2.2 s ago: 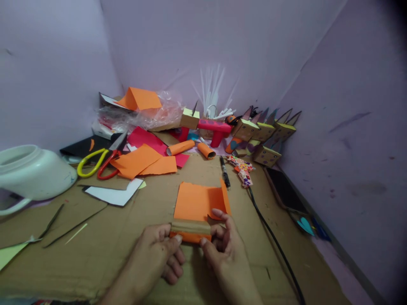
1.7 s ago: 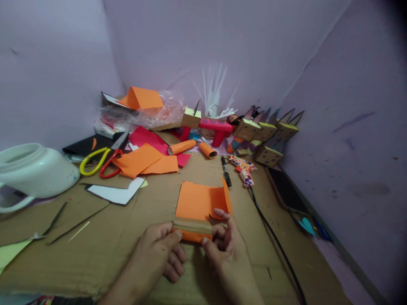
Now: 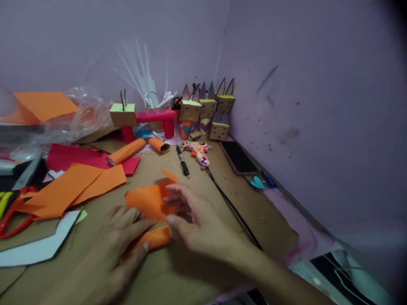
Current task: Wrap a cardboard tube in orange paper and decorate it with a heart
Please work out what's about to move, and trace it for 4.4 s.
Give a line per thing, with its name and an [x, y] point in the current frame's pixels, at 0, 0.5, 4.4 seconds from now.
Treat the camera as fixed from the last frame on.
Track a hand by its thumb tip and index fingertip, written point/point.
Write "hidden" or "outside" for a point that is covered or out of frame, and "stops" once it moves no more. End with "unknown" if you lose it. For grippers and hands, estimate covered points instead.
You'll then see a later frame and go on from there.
orange paper sheet: [151, 206] [154, 212] [155, 227]
cardboard tube: [151, 239] [144, 244] [152, 247]
left hand: [150, 242]/[156, 229] [128, 222]/[136, 207] [130, 215]/[133, 207]
right hand: [170, 218]/[165, 191] [161, 248]/[146, 222] [159, 249]/[149, 238]

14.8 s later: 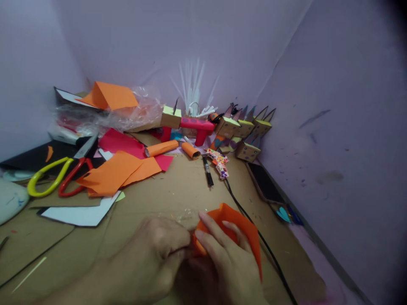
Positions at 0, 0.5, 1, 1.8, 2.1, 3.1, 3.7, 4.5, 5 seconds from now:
orange paper sheet: [223, 225] [198, 237] [200, 212] [212, 215] [206, 216] [183, 223] [202, 184] [210, 208] [214, 201]
cardboard tube: hidden [187, 241] [178, 216] [170, 207] [171, 211] [171, 228] [172, 198] [188, 207] [195, 200]
right hand: [201, 250]/[196, 237] [194, 241]/[193, 237] [310, 256]/[301, 186] [244, 211]/[247, 216] [272, 214]/[276, 195] [203, 219]/[187, 219] [198, 210]/[199, 194] [194, 210]/[192, 211] [199, 207]/[202, 214]

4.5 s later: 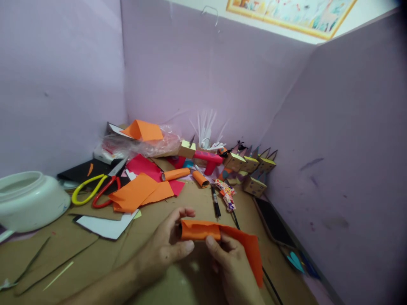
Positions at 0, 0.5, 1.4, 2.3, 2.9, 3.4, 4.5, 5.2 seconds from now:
orange paper sheet: [219, 235] [223, 230] [217, 233] [225, 237] [205, 212] [211, 217] [226, 200] [234, 199]
cardboard tube: [200, 231] [206, 226] [198, 232] [205, 237] [194, 226] [205, 232] [222, 217] [228, 212]
left hand: [195, 243]/[193, 216] [195, 233]/[196, 225] [191, 230]/[185, 246] [199, 236]/[190, 237] [196, 226]/[190, 217] [204, 246]/[199, 233] unknown
right hand: [205, 235]/[202, 237] [210, 233]/[211, 242] [205, 236]/[205, 236] [210, 230]/[210, 230] [201, 241]/[212, 221] [205, 231]/[199, 228] [223, 209]/[218, 209] [231, 206]/[225, 206]

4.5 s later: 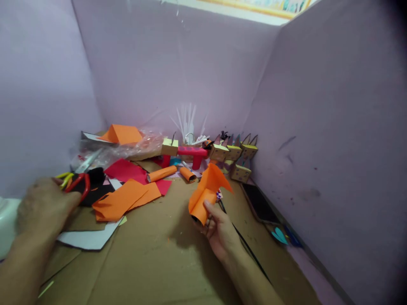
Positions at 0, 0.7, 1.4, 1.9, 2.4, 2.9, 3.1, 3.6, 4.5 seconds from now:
orange paper sheet: [206, 191] [213, 189] [229, 184] [214, 192] [213, 192] [206, 198] [204, 202] [198, 206] [205, 190]
cardboard tube: [203, 208] [209, 203] [221, 199] [206, 208] [207, 209] [201, 214] [201, 213] [197, 217] [213, 208]
scissors with red and yellow handles: hidden hidden [172, 224] [171, 226] [171, 229] [171, 228] [173, 228] [171, 231] [161, 233]
right hand: [203, 200]/[200, 201] [210, 196]/[207, 197] [221, 196]/[223, 189] [204, 210]/[206, 203] [206, 210]/[209, 205] [199, 217]/[204, 205] [200, 217]/[205, 201] [195, 221]/[198, 204] [209, 203]/[207, 203]

